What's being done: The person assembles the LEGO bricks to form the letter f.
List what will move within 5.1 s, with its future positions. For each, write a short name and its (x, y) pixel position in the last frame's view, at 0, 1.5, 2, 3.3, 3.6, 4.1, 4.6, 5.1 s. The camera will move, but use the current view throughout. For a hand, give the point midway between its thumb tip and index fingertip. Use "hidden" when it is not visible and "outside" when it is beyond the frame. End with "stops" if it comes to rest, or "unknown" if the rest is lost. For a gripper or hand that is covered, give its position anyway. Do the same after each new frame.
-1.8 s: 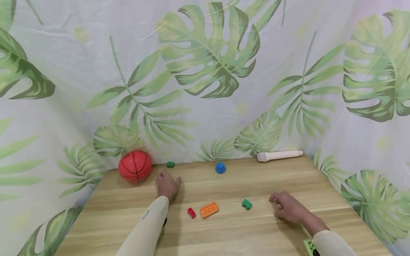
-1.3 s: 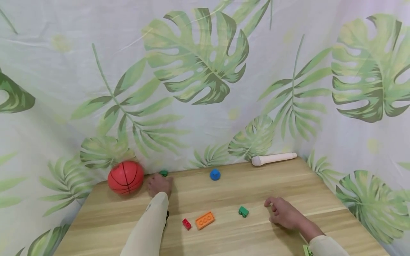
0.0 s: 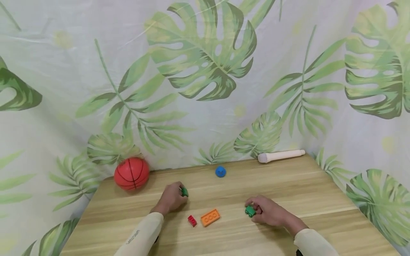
small dark green brick: (184, 192) (197, 205) (199, 206) (199, 207) hidden hidden hidden (199, 208)
small dark green brick: (250, 210) (248, 211) (241, 207) (200, 202) stops
left hand: (178, 194) (192, 207) stops
right hand: (240, 210) (236, 213) (230, 207) (192, 203) (191, 204) (190, 206) (190, 206) (202, 212)

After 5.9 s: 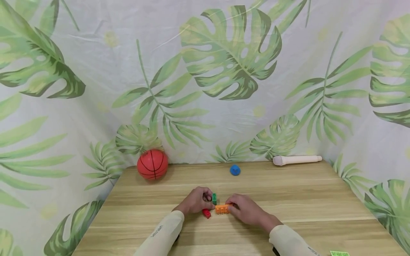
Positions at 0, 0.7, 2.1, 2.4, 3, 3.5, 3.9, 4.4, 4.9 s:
long orange brick: (223, 209) (225, 206) (225, 207) (225, 202) (212, 190) (209, 194) stops
right hand: (218, 205) (220, 205) (220, 206) (218, 200) (206, 191) (203, 194) stops

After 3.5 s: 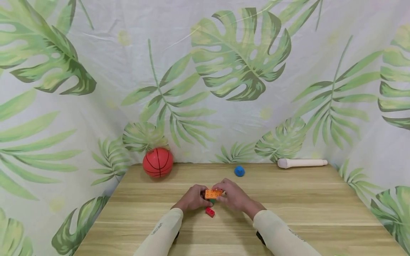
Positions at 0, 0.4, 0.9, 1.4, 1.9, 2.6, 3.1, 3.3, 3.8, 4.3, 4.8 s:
small red brick: (210, 212) (210, 212) (210, 212) (210, 212) (210, 212) (210, 212) (210, 212) (210, 212) (210, 214) (215, 214) (222, 199)
right hand: (207, 193) (207, 193) (208, 194) (208, 194) (208, 194) (220, 195) (214, 209) (207, 210) (202, 213) (207, 213) (214, 200)

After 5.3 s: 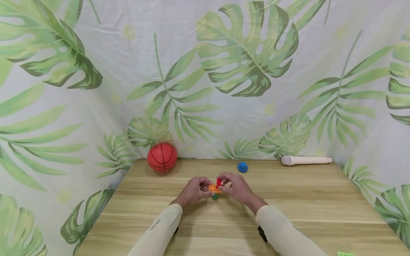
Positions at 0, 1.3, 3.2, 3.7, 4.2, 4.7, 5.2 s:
light green brick: (347, 254) (347, 254) (328, 250) (291, 233) (280, 217) (268, 209) (273, 216)
right hand: (210, 182) (207, 186) (313, 244) (283, 230) (271, 211) (270, 202) (263, 207)

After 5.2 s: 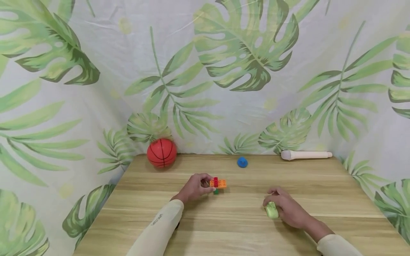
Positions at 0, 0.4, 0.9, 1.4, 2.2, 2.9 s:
light green brick: (272, 210) (273, 209) (261, 195) (225, 177) (220, 179) hidden
right hand: (262, 202) (260, 207) (250, 194) (217, 176) (211, 178) unknown

